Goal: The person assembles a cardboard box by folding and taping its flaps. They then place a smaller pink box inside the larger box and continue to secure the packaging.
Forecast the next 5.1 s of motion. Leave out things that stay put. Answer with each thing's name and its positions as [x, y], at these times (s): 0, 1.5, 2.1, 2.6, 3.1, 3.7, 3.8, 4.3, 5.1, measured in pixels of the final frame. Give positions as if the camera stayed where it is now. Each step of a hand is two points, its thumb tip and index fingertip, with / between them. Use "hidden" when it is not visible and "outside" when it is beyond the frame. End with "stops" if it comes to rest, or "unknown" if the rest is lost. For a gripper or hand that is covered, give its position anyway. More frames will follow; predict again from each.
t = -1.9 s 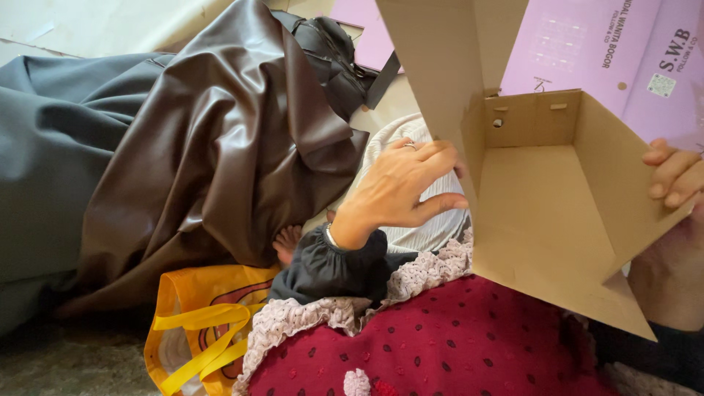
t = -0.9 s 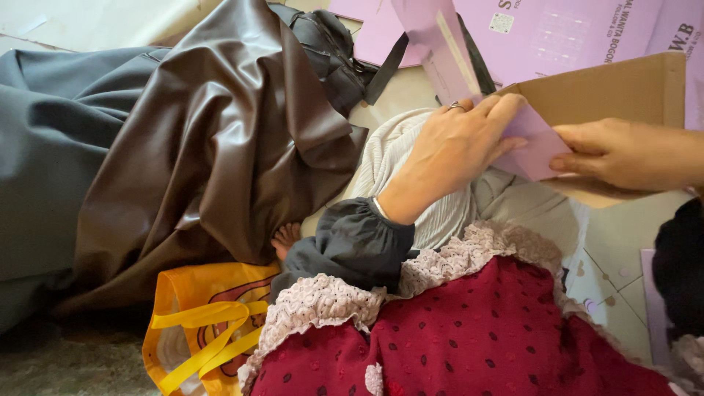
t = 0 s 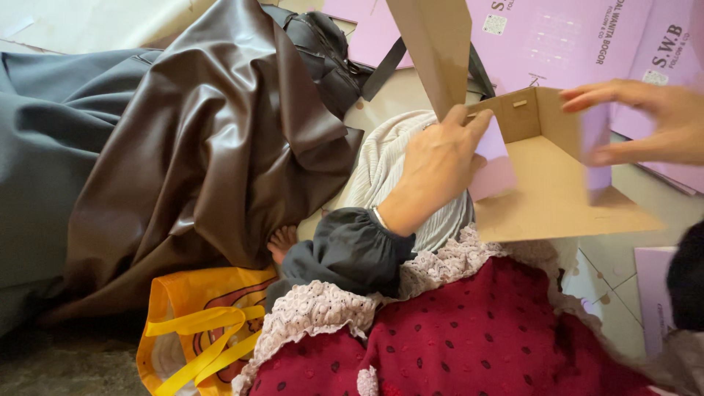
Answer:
pink cardboard shoe box with brown interior: [528, 154] [524, 132] [525, 137] [545, 134] [539, 134] [520, 121] [517, 121] [508, 131] [506, 122]
left hand: [481, 161]/[488, 109] [479, 163]/[484, 126] [496, 179]/[489, 137] [484, 154]/[477, 138] [495, 181]/[499, 169] [468, 184]/[483, 163] [463, 188]/[481, 162] [454, 195]/[468, 180] [518, 179]/[529, 141]
right hand: [594, 156]/[581, 96] [565, 167]/[598, 115] [550, 195]/[567, 152] [606, 180]/[629, 165] [576, 173]/[607, 162] [523, 189]/[520, 163] [536, 191]/[521, 162] [566, 141]/[574, 147] [585, 157]/[562, 158]

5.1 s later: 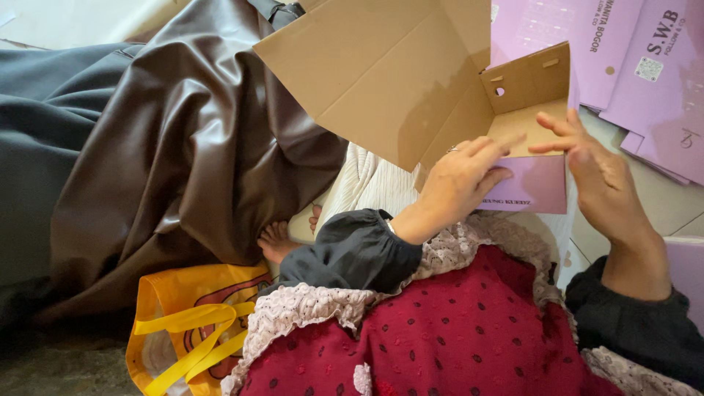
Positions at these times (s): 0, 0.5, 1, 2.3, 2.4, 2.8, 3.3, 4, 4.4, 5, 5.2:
pink cardboard shoe box with brown interior: [495, 121] [485, 118] [520, 121] [553, 131] [551, 132] [569, 124] [565, 120] [551, 98] [555, 96] [556, 106] [551, 102]
left hand: [507, 175]/[516, 139] [514, 202]/[521, 190] [508, 188]/[534, 160] [505, 173]/[498, 139] [511, 174]/[502, 143] [541, 197]/[529, 160] [513, 152]/[488, 136] [483, 173]/[520, 97] [511, 166]/[556, 97] [489, 176]/[515, 142] [482, 173]/[505, 139]
right hand: [569, 154]/[548, 155] [533, 202]/[550, 184] [547, 204]/[565, 189] [602, 208]/[604, 205] [600, 207]/[602, 203] [578, 202]/[596, 183] [614, 204]/[622, 194] [516, 179]/[532, 131] [546, 170]/[543, 149] [530, 169]/[539, 162] [531, 151]/[534, 151]

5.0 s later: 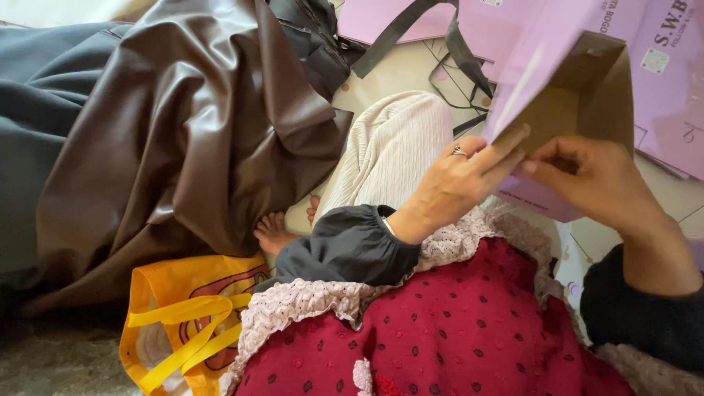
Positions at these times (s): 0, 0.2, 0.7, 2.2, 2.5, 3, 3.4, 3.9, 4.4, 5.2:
pink cardboard shoe box with brown interior: [556, 116] [551, 112] [527, 109] [430, 166] [418, 174] [498, 125] [493, 116] [503, 114] [505, 113] [512, 112]
left hand: [498, 174]/[522, 146] [492, 171]/[513, 143] [477, 179]/[491, 162] [391, 191]/[411, 174] [349, 184]/[368, 170] [425, 148]/[407, 152] [426, 150]/[417, 163] [425, 149]/[421, 163] [419, 163]/[417, 168] [447, 162]/[449, 173]
right hand: [531, 167]/[539, 161] [533, 152]/[535, 152] [518, 137]/[522, 139] [487, 219]/[509, 191] [438, 237]/[456, 223] [416, 194]/[434, 186] [434, 184]/[436, 180] [444, 172]/[445, 172] [450, 168]/[453, 170] [472, 163]/[466, 168]

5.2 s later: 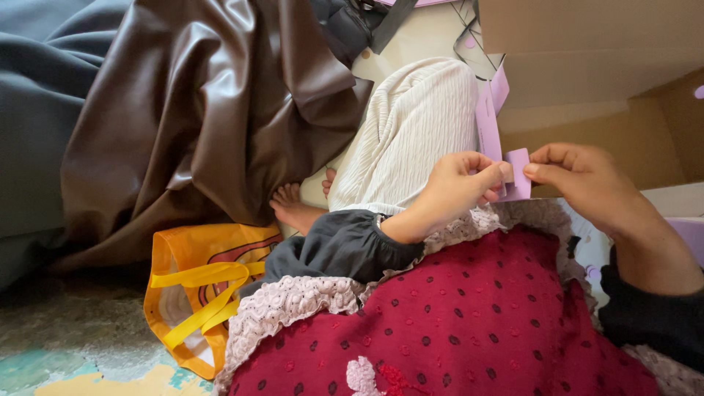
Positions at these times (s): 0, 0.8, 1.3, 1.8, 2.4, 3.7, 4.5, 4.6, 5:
pink cardboard shoe box with brown interior: [594, 110] [590, 109] [597, 112] [600, 111] [599, 108] [612, 137] [607, 145] stops
left hand: [505, 167]/[504, 179] [498, 173]/[486, 185] [505, 179]/[491, 185] [513, 179]/[503, 193] [519, 181]/[513, 197] [519, 190]/[507, 198] [514, 196]/[502, 200] [519, 198]/[507, 204] [515, 194]/[505, 197]
right hand: [532, 168]/[522, 172] [530, 174]/[520, 177] [526, 173]/[519, 177] [528, 177]/[520, 180] [541, 179]/[541, 182] [544, 191]/[537, 195] [537, 197]/[531, 198] stops

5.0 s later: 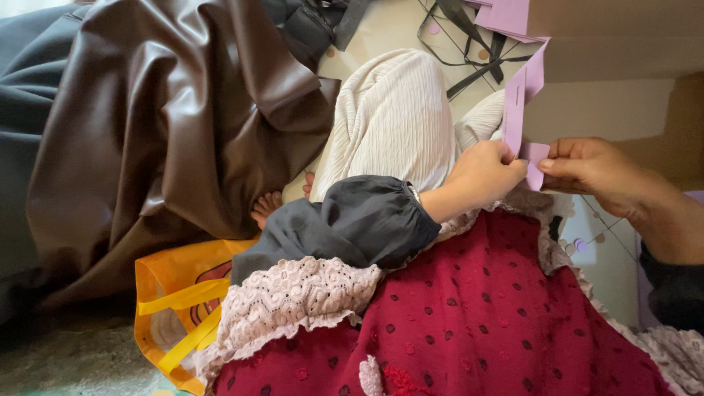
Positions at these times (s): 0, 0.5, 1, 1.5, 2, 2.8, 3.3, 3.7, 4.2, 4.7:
pink cardboard shoe box with brown interior: [616, 105] [623, 105] [623, 106] [633, 105] [636, 107] [639, 97] [641, 101] [641, 105] [632, 104] [652, 101]
left hand: [521, 164]/[510, 169] [521, 161]/[511, 163] [521, 163]/[510, 169] [531, 161]/[519, 167] [532, 162]/[519, 168] [537, 159]/[521, 170] [535, 160]/[522, 167] [534, 161]/[522, 171] [536, 162]/[524, 167] [565, 143]/[545, 153]
right hand: [542, 163]/[535, 171] [544, 163]/[534, 168] [546, 164]/[534, 167] [553, 164]/[540, 166] [551, 161]/[537, 164] [555, 162]/[549, 167] [555, 159]/[546, 165] [556, 162]/[543, 167] [554, 164]/[546, 169] [574, 165]/[564, 156]

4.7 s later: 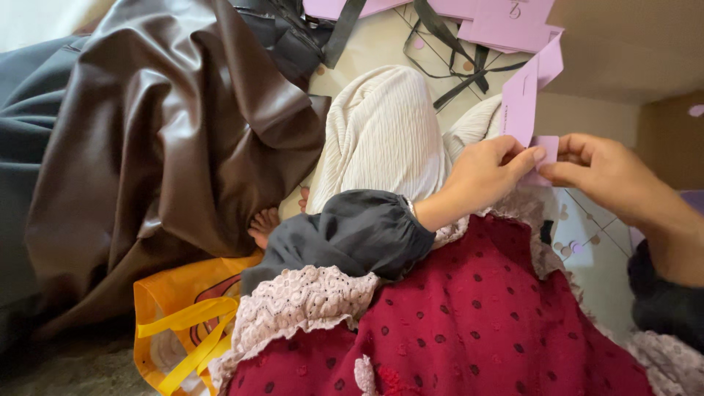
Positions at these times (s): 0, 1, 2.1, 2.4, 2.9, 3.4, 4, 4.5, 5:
pink cardboard shoe box with brown interior: [611, 110] outside [541, 108] [540, 109] [542, 113] [542, 110] stops
left hand: [535, 151]/[520, 160] [652, 263]/[645, 115] [458, 179]/[440, 159] [435, 167]/[435, 162] [434, 171]/[438, 165] [452, 167]/[441, 173] [457, 170]/[451, 181] [451, 169]/[444, 177] [450, 165]/[444, 175]
right hand: [548, 170]/[539, 162] [671, 170]/[686, 140] [472, 168]/[465, 168] [476, 172]/[470, 173] [478, 173]/[468, 173] [483, 176]/[475, 173] [493, 173]/[473, 170] [486, 166]/[469, 163] [482, 160]/[467, 157]

